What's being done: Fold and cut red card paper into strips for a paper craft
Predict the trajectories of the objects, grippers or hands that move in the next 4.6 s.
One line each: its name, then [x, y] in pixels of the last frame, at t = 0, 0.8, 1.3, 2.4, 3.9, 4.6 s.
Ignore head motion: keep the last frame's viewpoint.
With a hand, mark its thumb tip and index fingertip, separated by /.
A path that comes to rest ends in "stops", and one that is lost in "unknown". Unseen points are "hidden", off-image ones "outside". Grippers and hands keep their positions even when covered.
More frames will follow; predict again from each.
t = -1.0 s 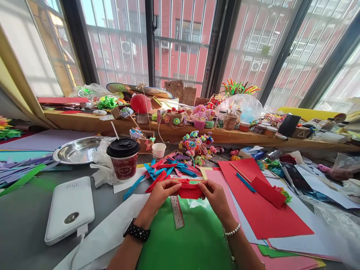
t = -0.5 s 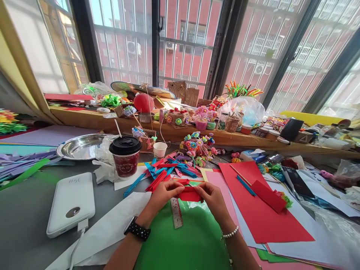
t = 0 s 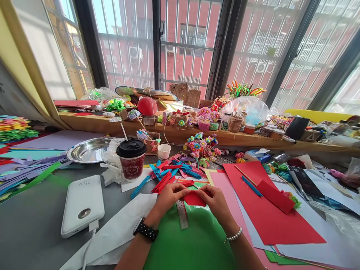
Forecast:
folded red card paper: [194, 197] [192, 191] [187, 183] [189, 188] [190, 192] [191, 195]
left hand: [190, 191]/[190, 195] [191, 191]/[189, 194] [191, 189]/[191, 185] [190, 188]/[189, 184] [189, 186]/[193, 186] [194, 194]/[194, 192]
right hand: [197, 190]/[197, 195] [198, 189]/[198, 183] [196, 191]/[195, 199] [198, 190]/[198, 194] [201, 191]/[197, 190] [198, 190]/[196, 193]

